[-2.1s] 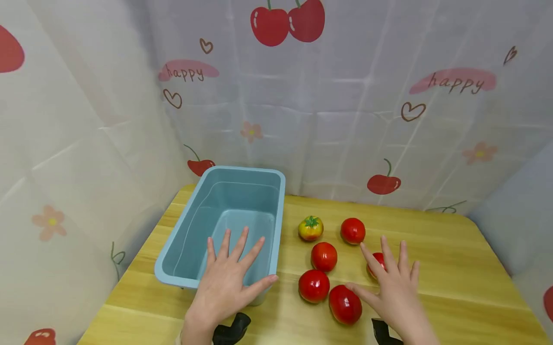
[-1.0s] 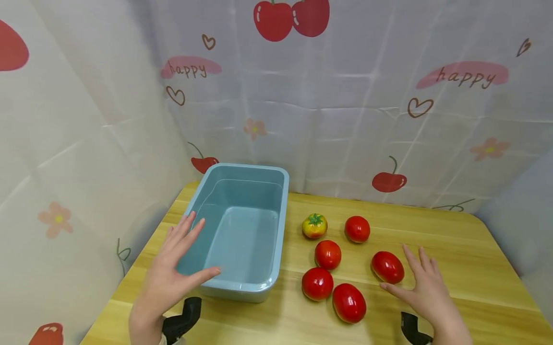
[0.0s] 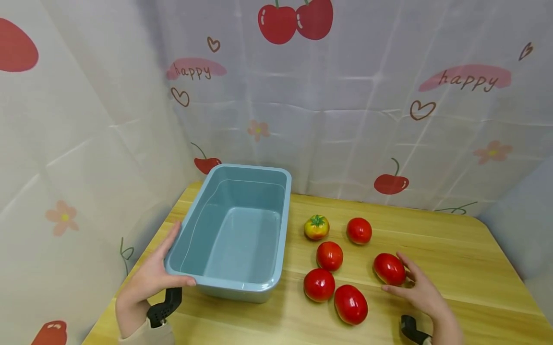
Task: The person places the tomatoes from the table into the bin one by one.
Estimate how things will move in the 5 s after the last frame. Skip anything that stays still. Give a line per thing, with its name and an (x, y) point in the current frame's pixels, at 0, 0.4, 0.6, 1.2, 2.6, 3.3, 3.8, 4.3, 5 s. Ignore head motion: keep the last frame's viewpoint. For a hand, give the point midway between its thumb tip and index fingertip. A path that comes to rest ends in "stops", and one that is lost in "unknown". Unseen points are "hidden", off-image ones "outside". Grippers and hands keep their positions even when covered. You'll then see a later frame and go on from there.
red tomato: (390, 269) (389, 270) (388, 269) (393, 260) (342, 239) (305, 236) (281, 244) (270, 246) (259, 273)
right hand: (392, 267) (391, 268) (393, 267) (397, 260) (351, 240) (313, 239) (289, 245) (281, 247) (319, 243)

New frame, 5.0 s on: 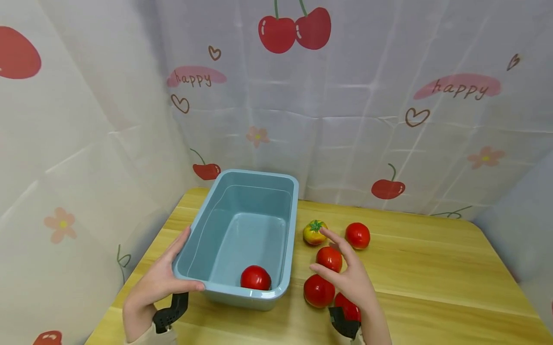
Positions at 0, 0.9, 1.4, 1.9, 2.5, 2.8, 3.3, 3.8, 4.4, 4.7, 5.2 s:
red tomato: (357, 236) (357, 236) (357, 236) (357, 236) (358, 235) (359, 234) (361, 234) (363, 231) (344, 231) (331, 234) (303, 244)
right hand: (319, 247) (369, 244) (369, 233) (365, 235) (364, 236) (363, 234) (367, 235) (369, 231) (352, 233) (340, 237) (311, 246)

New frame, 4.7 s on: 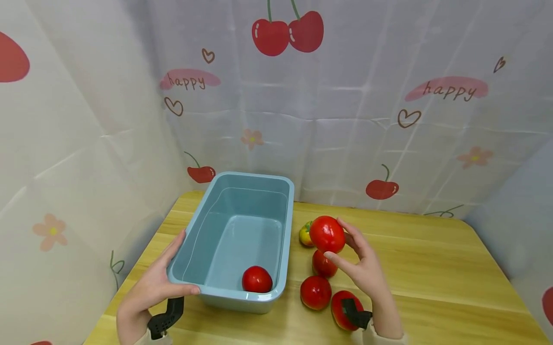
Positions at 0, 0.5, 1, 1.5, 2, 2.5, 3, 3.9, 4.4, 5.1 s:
red tomato: (327, 235) (299, 245) (278, 255) (266, 261) (263, 263) (259, 285) stops
right hand: (335, 237) (307, 247) (286, 255) (275, 261) (271, 264) (277, 261) (288, 255) (314, 244) (331, 241) (347, 258)

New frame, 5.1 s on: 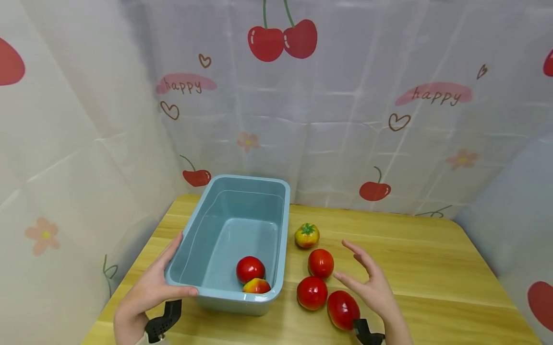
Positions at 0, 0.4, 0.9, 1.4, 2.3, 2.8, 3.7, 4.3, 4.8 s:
red tomato: (343, 310) (343, 310) (343, 310) (343, 310) (344, 305) (344, 297) (354, 274) (351, 262) (346, 258)
right hand: (342, 257) (344, 271) (343, 281) (343, 296) (340, 303) (343, 294) (351, 273) (347, 261) (339, 255)

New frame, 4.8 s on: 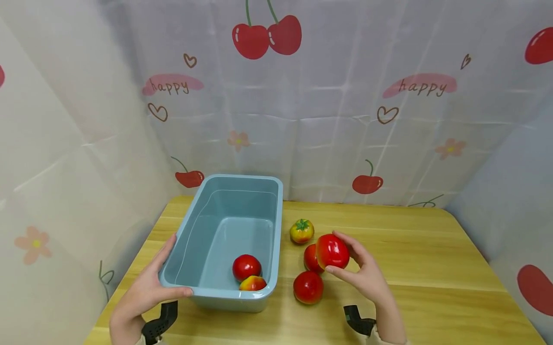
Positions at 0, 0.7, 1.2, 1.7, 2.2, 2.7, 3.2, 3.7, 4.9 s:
red tomato: (332, 252) (303, 244) (280, 240) (265, 244) (259, 247) (237, 221) stops
right hand: (333, 249) (303, 243) (281, 238) (266, 239) (258, 244) (264, 245) (275, 246) (290, 251) (300, 279)

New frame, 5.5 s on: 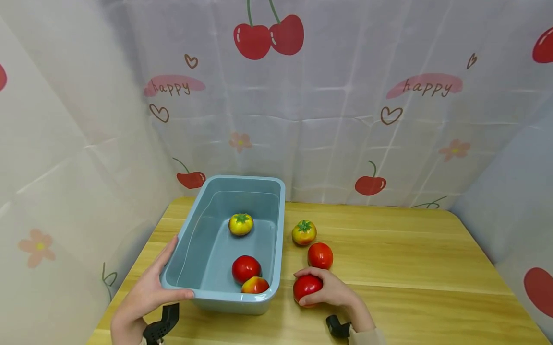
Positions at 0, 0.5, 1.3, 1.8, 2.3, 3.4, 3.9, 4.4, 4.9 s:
red tomato: (308, 289) (308, 288) (310, 282) (311, 272) (310, 256) (282, 242) (268, 243) (220, 263) (220, 263)
right hand: (300, 287) (301, 284) (303, 277) (304, 268) (304, 252) (274, 238) (260, 240) (260, 243) (273, 240)

